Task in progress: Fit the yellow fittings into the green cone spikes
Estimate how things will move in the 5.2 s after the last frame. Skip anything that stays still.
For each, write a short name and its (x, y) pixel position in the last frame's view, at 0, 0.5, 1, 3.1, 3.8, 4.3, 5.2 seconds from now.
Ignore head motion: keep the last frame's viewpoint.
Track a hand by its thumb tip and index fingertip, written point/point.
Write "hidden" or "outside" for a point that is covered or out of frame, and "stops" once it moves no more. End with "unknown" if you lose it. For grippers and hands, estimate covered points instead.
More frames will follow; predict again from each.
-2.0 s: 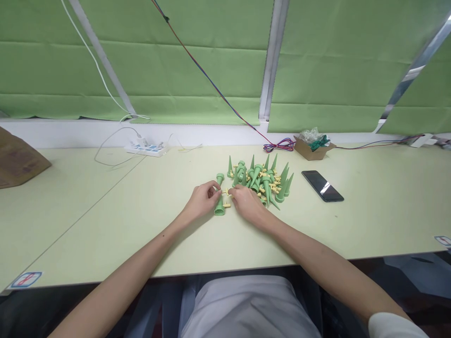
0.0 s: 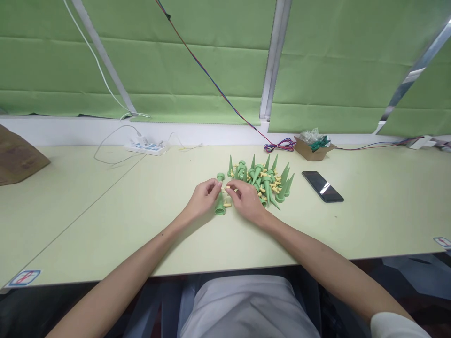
green cone spike: (220, 203) (220, 203) (221, 204) hidden (213, 183) stops
left hand: (224, 182)/(216, 195) (223, 182)/(216, 194) (230, 197)/(224, 199) unknown

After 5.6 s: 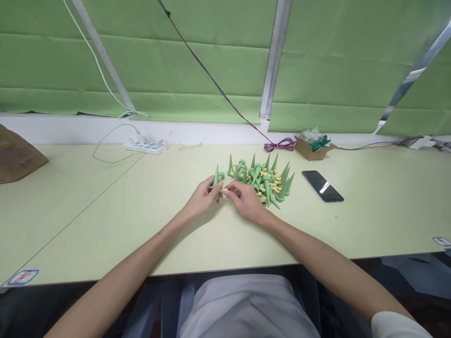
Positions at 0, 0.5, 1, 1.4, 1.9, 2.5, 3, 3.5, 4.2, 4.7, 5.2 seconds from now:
right hand: (225, 191)/(224, 194) (225, 192)/(224, 197) (225, 191)/(225, 196) (226, 189)/(228, 198) (226, 186)/(234, 201) (223, 192)/(225, 190) (224, 191)/(228, 200) (223, 189)/(226, 196) (225, 188)/(230, 201) (223, 192)/(224, 192) (225, 189)/(231, 202)

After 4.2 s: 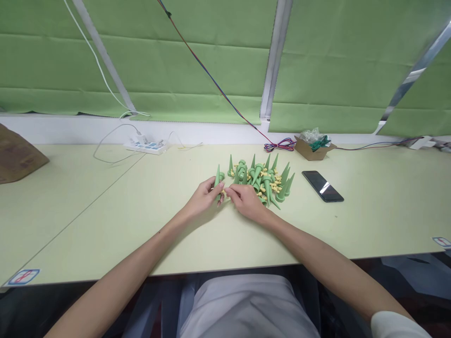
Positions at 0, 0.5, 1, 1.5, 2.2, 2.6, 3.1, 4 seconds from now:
right hand: (226, 189)/(230, 201) (224, 192)/(225, 192) (225, 189)/(232, 202) (224, 193)/(225, 193) (224, 191)/(228, 201) (224, 194)/(227, 196) (225, 194)/(226, 203) (225, 195)/(228, 200)

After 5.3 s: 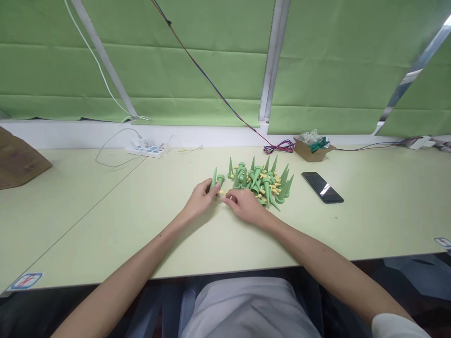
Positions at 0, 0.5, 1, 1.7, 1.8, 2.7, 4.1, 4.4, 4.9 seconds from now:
green cone spike: (214, 182) (211, 181) (223, 175) (226, 176) stops
green cone spike: (221, 180) (221, 180) (221, 180) (221, 180) (221, 180) (215, 182) (219, 209) stops
small yellow fitting: (222, 192) (218, 189) (229, 183) stops
left hand: (222, 184)/(217, 193) (217, 183)/(202, 195) (228, 176)/(217, 184) (230, 183)/(224, 182) (227, 186)/(224, 179) (214, 187)/(216, 180) (225, 193)/(216, 203) (224, 196)/(216, 203) (224, 194)/(219, 199)
right hand: (223, 200)/(226, 204) (220, 211)/(223, 218) (220, 211)/(221, 218) (220, 212)/(220, 217) (220, 212)/(220, 217) (222, 208)/(223, 215) (237, 201)/(226, 203) stops

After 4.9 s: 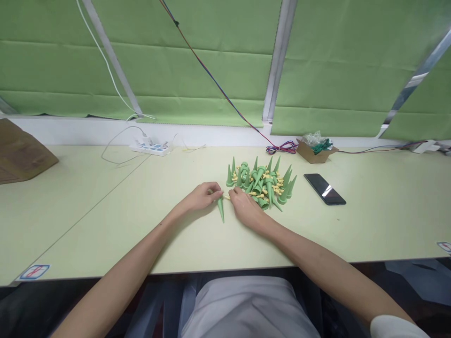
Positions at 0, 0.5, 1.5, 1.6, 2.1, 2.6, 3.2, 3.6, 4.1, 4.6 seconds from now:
small yellow fitting: (227, 198) (231, 192) (228, 187) (228, 186) (231, 184) (231, 186) stops
left hand: (226, 193)/(221, 197) (223, 183)/(220, 189) (228, 186)/(227, 192) (228, 185)/(226, 191) (221, 178)/(218, 187) (223, 188)/(218, 193) (225, 192)/(219, 198) (227, 187)/(221, 195) (230, 188)/(223, 197) (228, 184)/(222, 191)
right hand: (242, 201)/(231, 201) (233, 192)/(230, 196) (228, 189)/(229, 194) (229, 189)/(230, 194) (232, 187)/(233, 193) (231, 187)/(233, 193) (232, 187)/(232, 193) (232, 187)/(233, 195) stops

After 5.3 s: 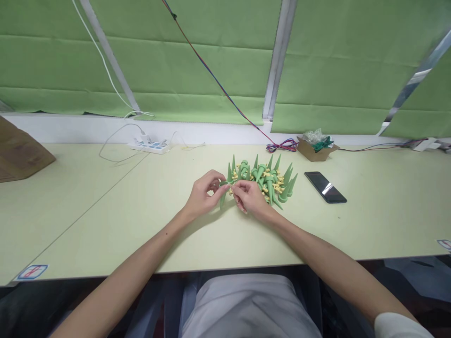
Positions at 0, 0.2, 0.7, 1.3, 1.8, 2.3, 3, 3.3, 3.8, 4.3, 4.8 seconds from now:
green cone spike: (223, 194) (224, 190) (229, 182) (228, 187) (229, 185) (230, 181) (231, 182) (230, 187) (231, 193) (229, 183) (228, 186)
small yellow fitting: (232, 187) (233, 187) (236, 182) stops
left hand: (229, 185)/(225, 184) (229, 187)/(227, 184) (223, 174)/(217, 184) (230, 179)/(230, 194) (232, 187)/(222, 198) (229, 189)/(230, 194) (227, 177)/(227, 199) (231, 181)/(227, 200) (233, 189)/(223, 196) (234, 190)/(230, 185) (230, 179)/(229, 194)
right hand: (229, 186)/(237, 196) (230, 186)/(236, 195) (235, 178)/(237, 187) (235, 180)/(236, 188) (235, 181)/(238, 189) (236, 181)/(239, 190) (239, 178)/(239, 185) (236, 180)/(237, 188) (237, 181)/(240, 190) (237, 180)/(240, 190) (237, 179)/(237, 187)

